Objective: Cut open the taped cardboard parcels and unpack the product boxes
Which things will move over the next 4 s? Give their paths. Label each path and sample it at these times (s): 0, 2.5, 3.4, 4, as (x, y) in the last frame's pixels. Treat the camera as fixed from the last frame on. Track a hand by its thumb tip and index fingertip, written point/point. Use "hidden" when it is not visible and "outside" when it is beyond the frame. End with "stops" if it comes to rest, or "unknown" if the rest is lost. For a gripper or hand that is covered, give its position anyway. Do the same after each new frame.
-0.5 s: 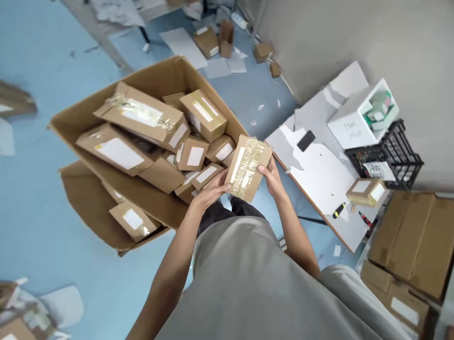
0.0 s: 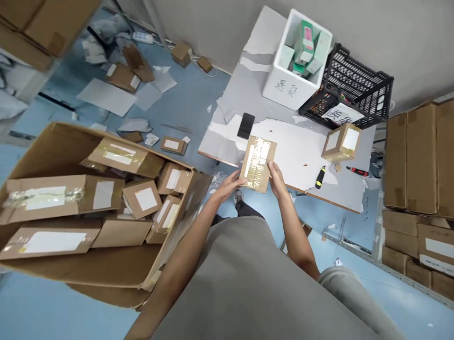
cardboard parcel with wide yellow tape: (258, 163) (282, 152) stops
cardboard parcel with taped-over label: (166, 216) (150, 211) (307, 178) (301, 166)
left hand: (247, 180)/(246, 169) (150, 237)/(153, 234) (305, 191)/(303, 192) (245, 190)/(247, 188)
right hand: (272, 160)/(267, 157) (150, 199)/(156, 187) (313, 158)/(312, 158) (257, 156)/(254, 149)

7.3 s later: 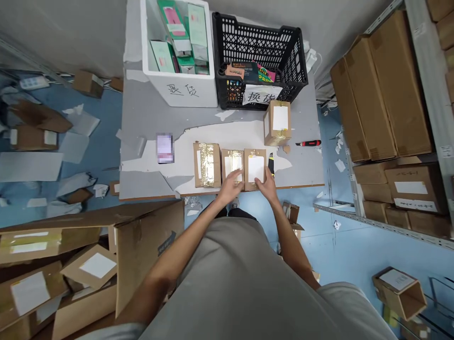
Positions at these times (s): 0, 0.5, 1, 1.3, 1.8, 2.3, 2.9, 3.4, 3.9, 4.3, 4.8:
cardboard parcel with wide yellow tape: (207, 164) (206, 163) (213, 115) stops
cardboard parcel with taped-over label: (233, 165) (231, 167) (237, 120) stops
cardboard parcel with white label and yellow sticker: (255, 169) (252, 166) (259, 118) stops
taped cardboard parcel with several white labels: (277, 122) (277, 122) (277, 122) (281, 120) (281, 121) (289, 131) (231, 175) (230, 176) (228, 172) (231, 177) (230, 169)
left hand: (243, 181)/(243, 169) (204, 174)/(202, 168) (212, 136)/(206, 127) (218, 144)/(203, 136) (243, 153)/(235, 148) (233, 164)/(229, 159) (212, 181)/(211, 167) (212, 189)/(207, 173) (211, 183)/(211, 179) (206, 181)/(210, 186) (215, 186)/(211, 184)
right hand: (253, 175)/(261, 164) (251, 180)/(256, 175) (261, 136)/(263, 133) (268, 139)/(283, 141) (273, 136)/(290, 131) (287, 146)/(305, 136) (245, 194)/(243, 170) (243, 194)/(255, 171) (243, 181)/(243, 179) (254, 177)/(251, 179) (248, 179)/(249, 178)

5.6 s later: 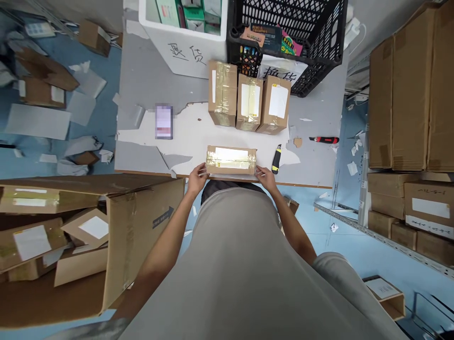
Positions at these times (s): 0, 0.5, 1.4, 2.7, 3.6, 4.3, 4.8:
taped cardboard parcel with several white labels: (231, 161) (232, 159) (233, 153) (248, 154) (210, 155) (233, 158) (233, 158)
left hand: (209, 173)/(207, 164) (210, 168)/(213, 163) (214, 169)/(212, 167) (253, 176)/(252, 158) (185, 164)/(186, 161) (210, 159)/(208, 158) (214, 176)/(212, 177)

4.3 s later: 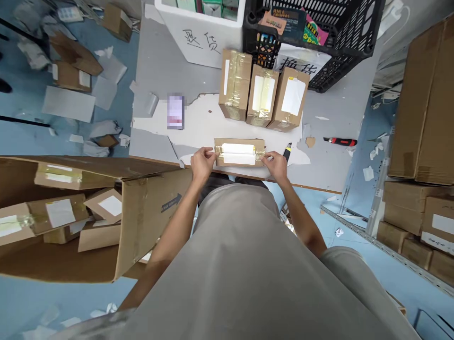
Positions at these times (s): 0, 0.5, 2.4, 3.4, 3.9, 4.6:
taped cardboard parcel with several white labels: (240, 153) (240, 153) (238, 156) (249, 151) stops
yellow and black utility knife: (287, 152) (287, 152) (287, 152) (242, 154) (232, 153) (228, 152)
left hand: (216, 153)/(214, 152) (219, 170)/(218, 171) (237, 118)/(225, 104) (228, 154)/(227, 146) stops
right hand: (260, 155)/(260, 157) (261, 170)/(263, 175) (280, 147)/(296, 142) (243, 155)/(241, 148) (236, 157)/(236, 153) (237, 152)/(235, 150)

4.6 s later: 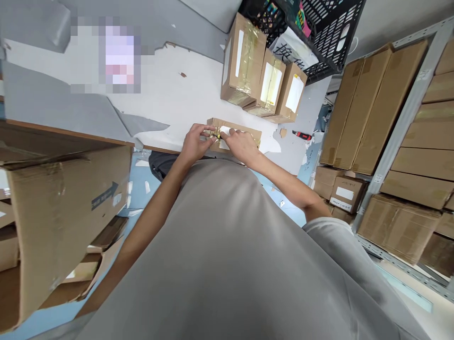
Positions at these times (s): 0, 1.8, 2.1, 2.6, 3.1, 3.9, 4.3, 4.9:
taped cardboard parcel with several white labels: (236, 136) (209, 137) (223, 135) (242, 137) (245, 136) (245, 138) (244, 138) (241, 136)
yellow and black utility knife: (223, 138) (254, 138) (259, 136) (265, 134) (243, 148) (234, 150) (230, 155) (266, 144)
left hand: (216, 139)/(214, 130) (172, 128)/(170, 121) (194, 131)/(191, 122) (226, 120)/(222, 117) (237, 130)/(228, 123) (231, 132)/(228, 125) (227, 129)/(226, 123) (231, 126)/(224, 121)
right hand: (231, 139)/(224, 135) (251, 136)/(241, 134) (252, 136)/(247, 136) (260, 133)/(258, 129) (242, 151)/(238, 141) (240, 155)/(232, 151) (232, 162)/(226, 164) (264, 141)/(261, 142)

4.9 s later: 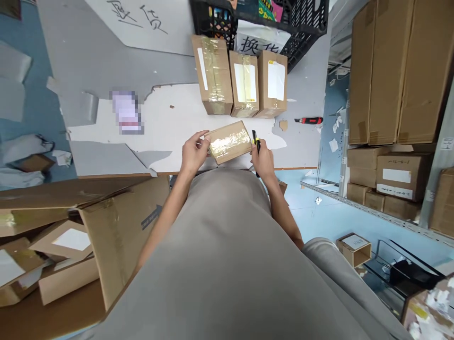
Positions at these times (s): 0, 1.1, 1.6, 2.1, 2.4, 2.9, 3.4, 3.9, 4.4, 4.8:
taped cardboard parcel with several white labels: (229, 143) (212, 143) (213, 144) (211, 143) (198, 146) (213, 145) (228, 147) (229, 144) stops
yellow and black utility knife: (256, 143) (239, 144) (237, 141) (239, 154) (248, 141) (249, 145) (234, 146) (217, 147) (213, 146) (218, 143)
left hand: (212, 136)/(209, 133) (206, 136)/(194, 130) (206, 136)/(195, 132) (201, 135)/(191, 132) (180, 137)/(170, 133) (183, 138)/(181, 137) (198, 142)/(198, 137) (209, 152)/(206, 142) stops
right hand: (253, 141)/(252, 142) (239, 146)/(238, 139) (241, 146)/(238, 143) (242, 158)/(240, 160) (244, 141)/(241, 142) (240, 137)/(240, 142) unknown

